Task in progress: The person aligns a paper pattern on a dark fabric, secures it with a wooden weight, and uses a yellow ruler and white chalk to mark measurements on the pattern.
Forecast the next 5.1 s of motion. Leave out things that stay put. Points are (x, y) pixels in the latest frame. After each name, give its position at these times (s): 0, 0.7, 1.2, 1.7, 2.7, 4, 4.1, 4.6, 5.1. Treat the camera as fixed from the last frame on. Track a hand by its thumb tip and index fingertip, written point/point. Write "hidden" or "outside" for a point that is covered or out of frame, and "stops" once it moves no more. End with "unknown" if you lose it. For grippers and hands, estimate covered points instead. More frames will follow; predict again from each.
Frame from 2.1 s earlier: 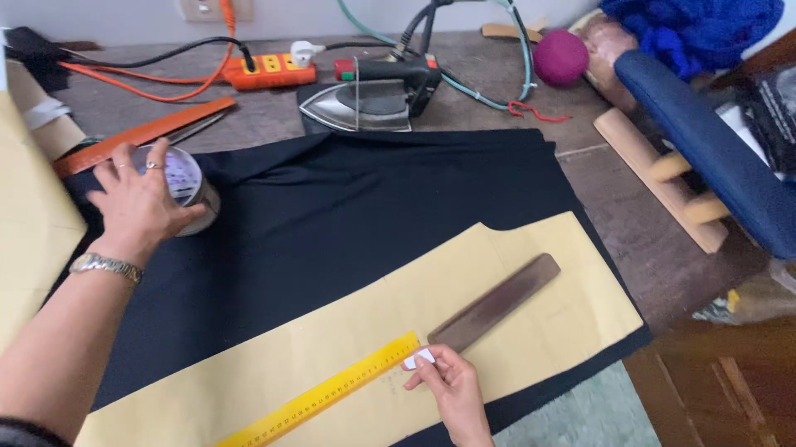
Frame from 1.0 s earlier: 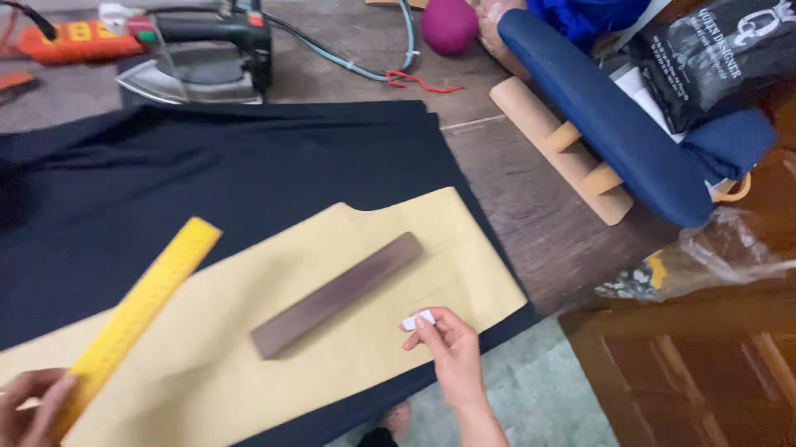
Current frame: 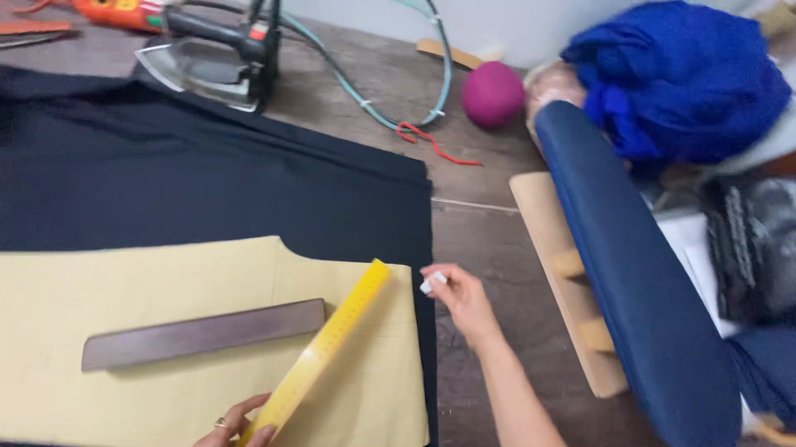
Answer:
yellow ruler: (292, 391) outside outside outside outside outside outside outside outside
white tailor's chalk: (433, 282) (415, 271) (437, 285) (427, 335) (388, 332) (389, 331) (389, 329) (389, 332) (347, 378)
left hand: (271, 428)/(267, 395) outside outside outside outside outside stops
right hand: (432, 278)/(425, 282) (411, 274)/(413, 275) (436, 284)/(434, 284) (425, 333)/(425, 339) (384, 332)/(387, 337) (385, 331)/(383, 333) (385, 330)/(382, 332) (385, 332)/(382, 334) (342, 381)/(341, 382)

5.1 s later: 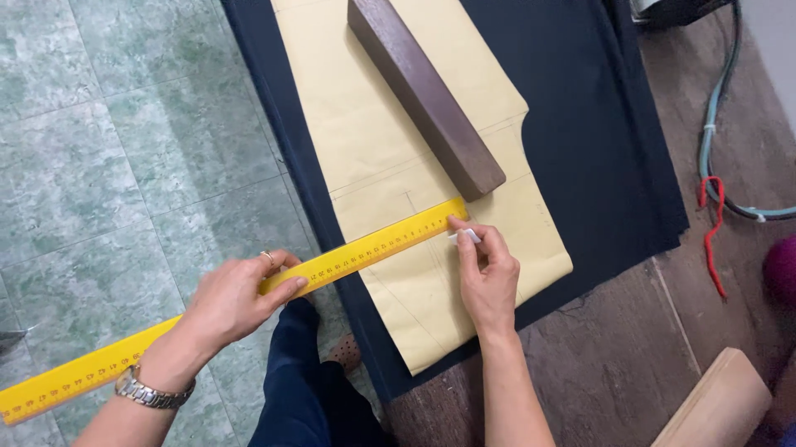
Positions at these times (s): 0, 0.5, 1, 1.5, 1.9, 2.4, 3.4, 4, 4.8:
yellow ruler: (255, 302) (270, 288) (270, 289) (270, 291) (270, 292) (272, 291) (142, 322) (160, 334) (160, 332)
white tailor's chalk: (465, 236) (467, 234) (467, 234) (467, 236) (467, 236) (468, 236) (454, 245) (385, 258) (380, 262)
left hand: (295, 283)/(297, 272) (326, 275)/(319, 268) (331, 271)/(324, 270) (331, 271)/(323, 273) (330, 272)/(323, 274) (331, 271)/(323, 273) (165, 318)/(160, 319) (178, 334)/(173, 325) (183, 327)/(175, 325)
right hand: (461, 232)/(456, 233) (464, 230)/(459, 233) (462, 231)/(459, 233) (464, 231)/(460, 232) (466, 231)/(462, 233) (464, 231)/(460, 233) (450, 242)/(446, 240) (381, 255)/(370, 253) (374, 262)/(361, 252)

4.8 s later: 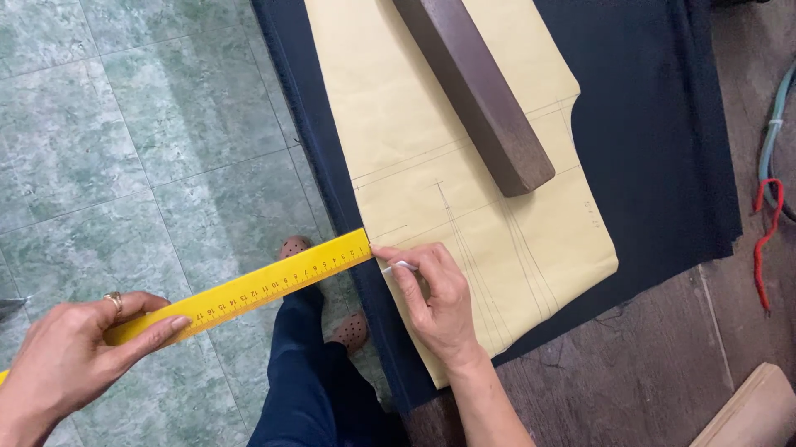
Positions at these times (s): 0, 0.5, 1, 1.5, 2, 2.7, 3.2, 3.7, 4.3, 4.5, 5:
yellow ruler: (152, 327) (150, 325) (149, 323) (212, 295) (291, 292) (329, 356) (336, 350) (291, 265) (294, 262) (296, 268) (291, 276)
white tailor's chalk: (400, 266) (402, 264) (402, 265) (420, 271) (505, 266) (540, 285) (541, 304) stops
left hand: (177, 323)/(169, 318) (176, 320)/(168, 318) (170, 323)/(164, 314) (223, 296)/(219, 283) (335, 278)/(322, 278) (363, 346)/(351, 345) (360, 344)/(347, 343) (327, 256)/(326, 260) (330, 250)/(318, 264) (332, 252)/(321, 271) (336, 257)/(319, 272)
right hand: (394, 266)/(379, 252) (398, 263)/(385, 254) (398, 265)/(382, 256) (421, 269)/(403, 262) (507, 263)/(493, 254) (548, 281)/(533, 278) (548, 301)/(536, 293) stops

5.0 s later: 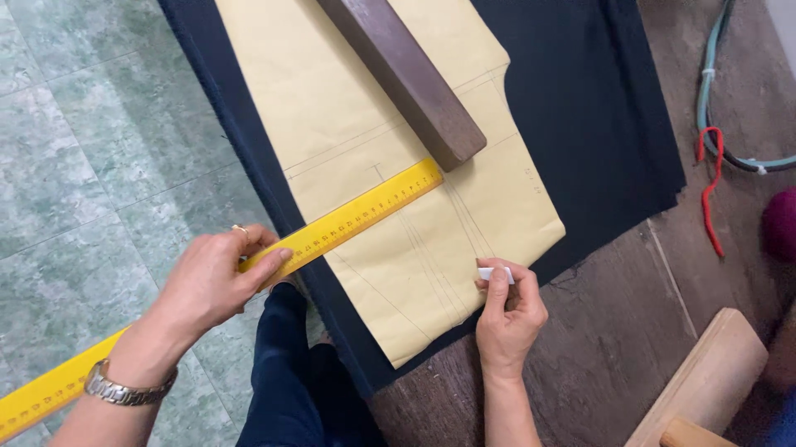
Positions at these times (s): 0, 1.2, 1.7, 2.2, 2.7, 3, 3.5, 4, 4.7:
yellow ruler: (243, 276) (236, 289) (232, 291) (234, 290) (234, 293) (232, 296) (229, 294) (224, 289) (233, 287)
white tailor's chalk: (495, 273) (498, 274) (538, 223) (491, 84) (489, 80) (478, 171) (433, 211) (435, 207) (440, 206)
dark wooden block weight: (394, 66) (394, 66) (394, 66) (394, 62) (400, 55) (400, 47) stops
left hand: (287, 252)/(273, 269) (290, 253)/(281, 263) (290, 255)/(285, 260) (295, 257)/(290, 261) (297, 258)/(290, 264) (297, 258)/(290, 264) (297, 261)/(286, 264) (294, 256)/(286, 261) (299, 257)/(293, 253)
right hand: (502, 269)/(489, 268) (506, 269)/(494, 269) (543, 219)/(547, 209) (426, 130)/(480, 65) (444, 126)/(473, 66) (487, 173)/(480, 150) (429, 209)/(419, 201) (433, 203)/(423, 201) (438, 204)/(429, 203)

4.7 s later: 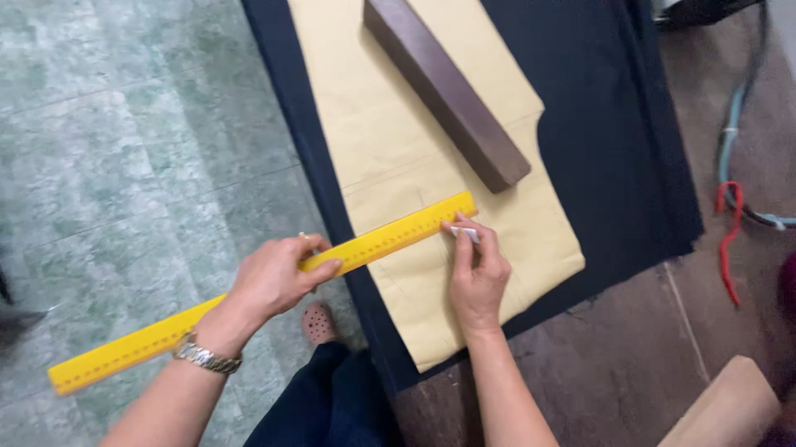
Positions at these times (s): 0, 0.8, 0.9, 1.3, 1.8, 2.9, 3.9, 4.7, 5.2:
yellow ruler: (279, 286) (276, 281) (276, 282) (276, 283) (274, 284) (278, 283) (277, 283) (279, 281) (267, 271)
left hand: (338, 265)/(330, 261) (331, 266)/(321, 270) (329, 265)/(318, 270) (310, 264)/(307, 261) (321, 278)/(320, 253) (320, 275)/(321, 253) (326, 269)/(323, 259) (329, 268)/(323, 260) (312, 256)/(306, 248)

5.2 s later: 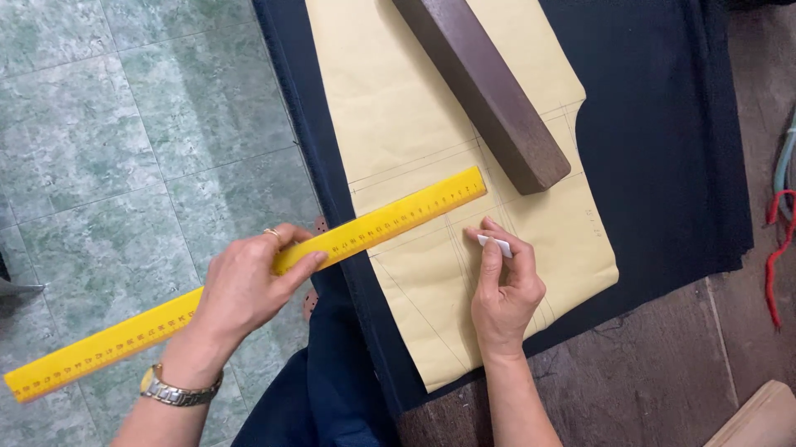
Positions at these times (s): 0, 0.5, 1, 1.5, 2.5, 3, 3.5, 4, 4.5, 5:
yellow ruler: (264, 274) (274, 281) (275, 286) (272, 286) (272, 284) (275, 285) (267, 291) stops
white tailor's chalk: (495, 245) (494, 245) (493, 244) (493, 245) (466, 256) (472, 253) (475, 253) (478, 253) stops
left hand: (315, 259)/(308, 248) (328, 267)/(322, 256) (330, 273)/(327, 259) (329, 272)/(328, 258) (326, 267)/(320, 274) (328, 270)/(317, 263) (331, 270)/(324, 264) (331, 275)/(329, 263) stops
right hand: (490, 241)/(483, 235) (490, 239)/(482, 235) (489, 238)/(483, 236) (490, 239)/(483, 235) (463, 252)/(454, 245) (467, 247)/(459, 238) (469, 250)/(462, 242) (470, 246)/(467, 241) stops

